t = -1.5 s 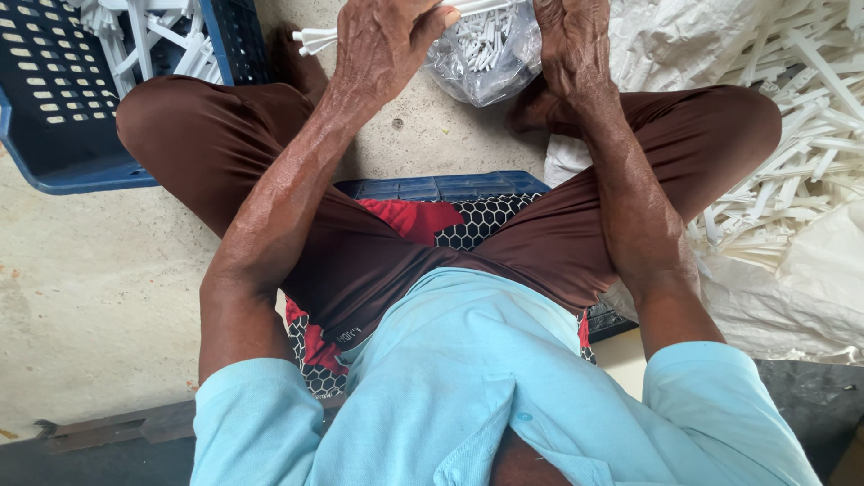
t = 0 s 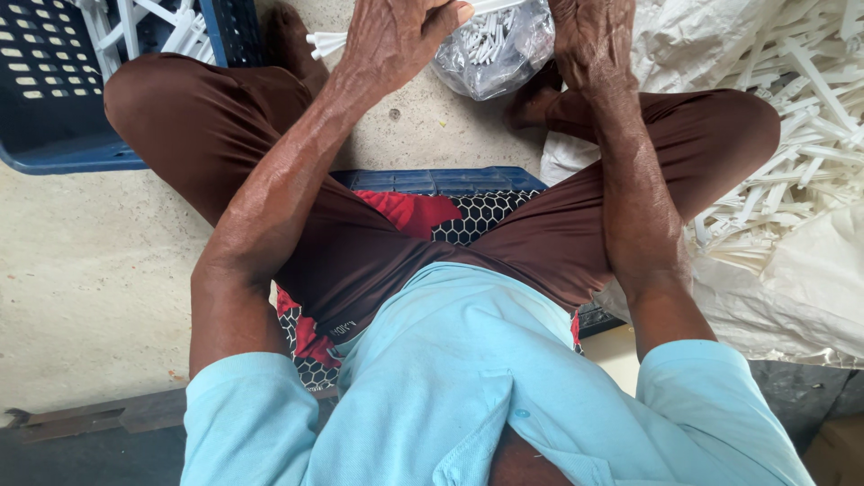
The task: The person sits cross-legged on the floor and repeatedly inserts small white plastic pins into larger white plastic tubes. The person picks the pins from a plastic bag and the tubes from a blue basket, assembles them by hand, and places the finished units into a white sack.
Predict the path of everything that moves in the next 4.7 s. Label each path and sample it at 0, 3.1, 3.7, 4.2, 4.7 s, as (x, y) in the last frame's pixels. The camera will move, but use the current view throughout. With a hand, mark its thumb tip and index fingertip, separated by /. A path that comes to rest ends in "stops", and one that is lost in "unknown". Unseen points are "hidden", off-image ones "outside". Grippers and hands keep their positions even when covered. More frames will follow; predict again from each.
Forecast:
white plastic tube: hidden (826, 164) (438, 80) (397, 34) (391, 31)
white plastic tube: hidden hidden (492, 82) (453, 26) (434, 24)
small white plastic pin: hidden hidden hidden (572, 79) (553, 26)
left hand: (464, 19)/(443, 16) (607, 109)/outside (480, 82)/(468, 63) (440, 37)/(436, 17) (427, 24)/(420, 12)
right hand: outside outside (533, 60)/(523, 57) (572, 61)/(579, 28) (564, 22)/(560, 15)

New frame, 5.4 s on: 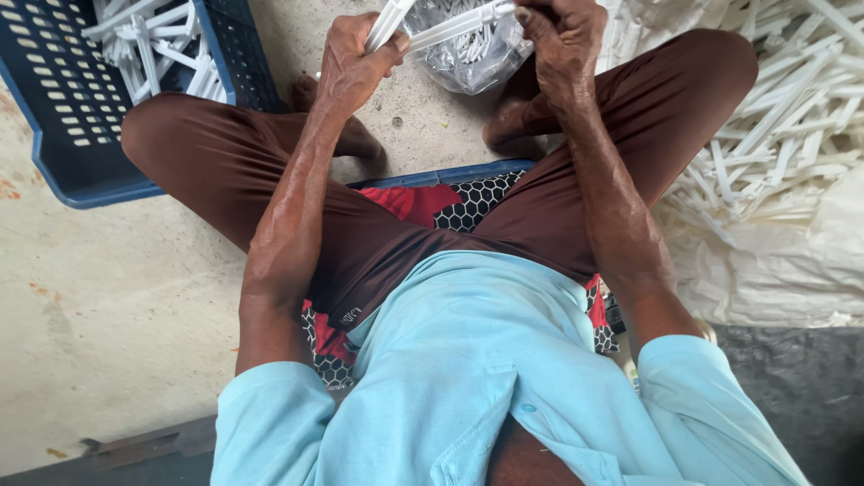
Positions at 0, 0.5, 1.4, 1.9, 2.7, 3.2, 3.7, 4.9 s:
white plastic tube: (367, 49) (372, 56) (379, 57) (376, 57) (382, 63) stops
white plastic tube: (413, 43) (417, 47) (421, 50) stops
left hand: (406, 36)/(406, 36) (410, 42)/(408, 41) (418, 51)/(410, 41) (423, 45)/(407, 34) (431, 50)/(412, 37) stops
right hand: (518, 9)/(517, 1) (520, 17)/(533, 11) (531, 6)/(528, 30) (537, 4)/(534, 30) outside/(536, 25) outside/(535, 28) outside/(532, 11) (530, 8)/(537, 27)

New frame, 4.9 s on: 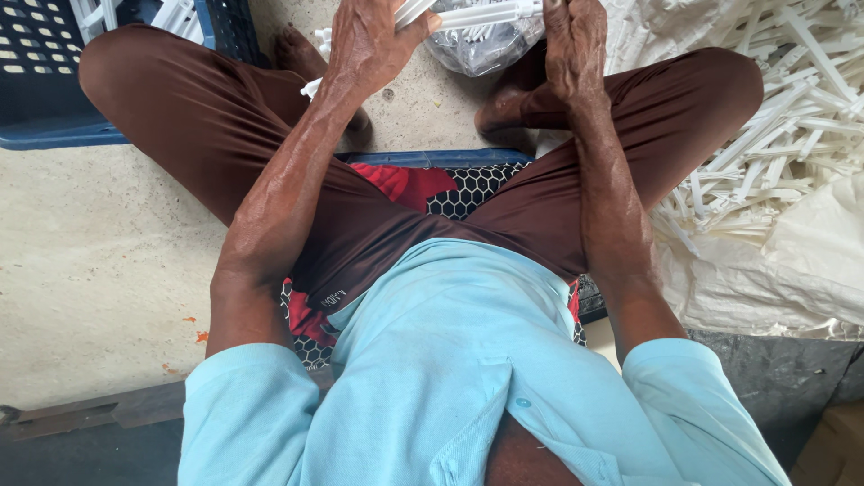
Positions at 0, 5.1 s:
right hand: outside/(555, 13) outside

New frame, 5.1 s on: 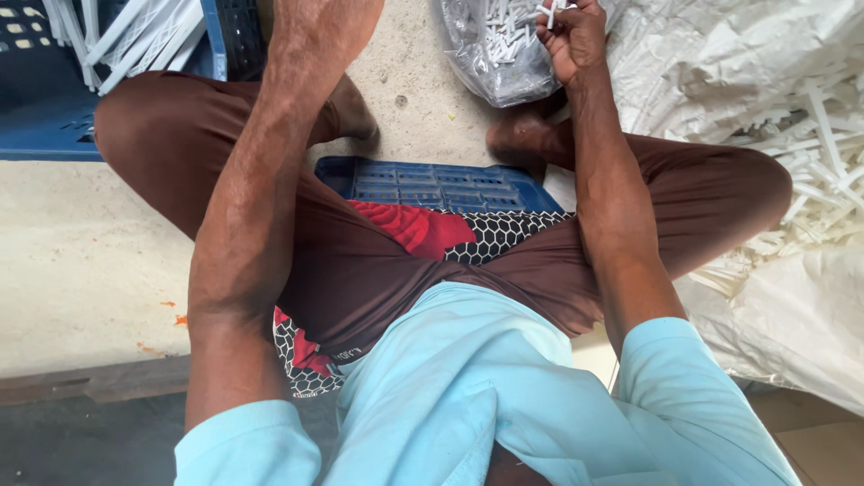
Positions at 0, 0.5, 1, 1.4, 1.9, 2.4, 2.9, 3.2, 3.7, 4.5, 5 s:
white plastic tube: hidden hidden (450, 77) (439, 41) (431, 52) (419, 63) (427, 59) (435, 61) (446, 71) (446, 78) (440, 81)
handful of small white pins: (551, 12) (635, 8) (588, 103) (580, 101) (575, 100) (613, 62) (593, 93) (587, 93) hidden hidden hidden
right hand: outside outside (620, 51)/(609, 41) (645, 64)/(588, 36) (612, 58)/(579, 47) (641, 2)/(627, 20) (617, 52)/(601, 49) (617, 53)/(598, 50) (600, 71)/(599, 63) (569, 77)/(564, 73) (565, 64)/(551, 85)

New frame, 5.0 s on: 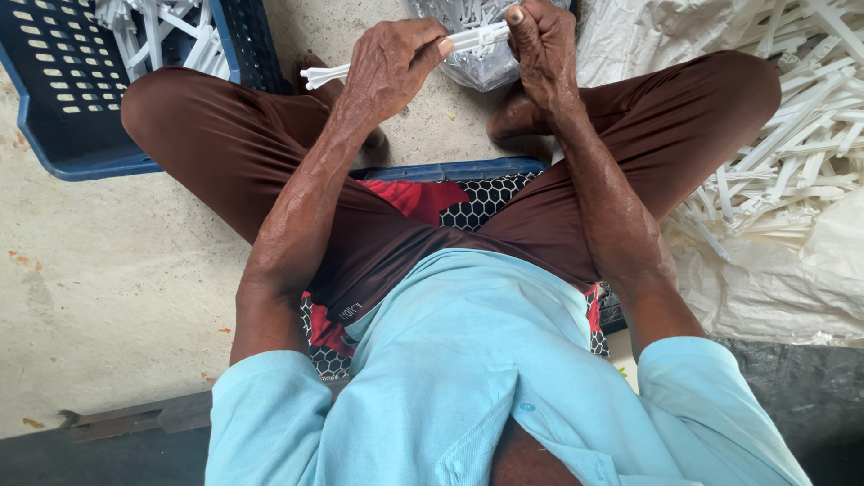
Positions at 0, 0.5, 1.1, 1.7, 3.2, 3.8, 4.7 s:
right hand: (516, 14)/(514, 43) (516, 26)/(523, 58) (514, 28)/(519, 52) (517, 19)/(523, 48) (518, 39)/(519, 38) (522, 33)/(523, 42) (525, 23)/(527, 40)

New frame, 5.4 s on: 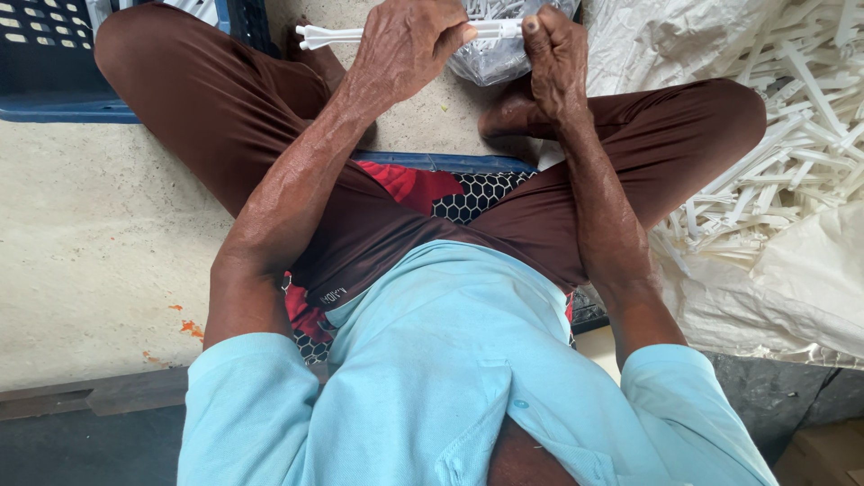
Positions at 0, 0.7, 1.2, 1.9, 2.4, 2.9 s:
right hand: (533, 21)/(532, 48) (538, 7)/(530, 42) (534, 9)/(529, 35) (538, 11)/(531, 46) stops

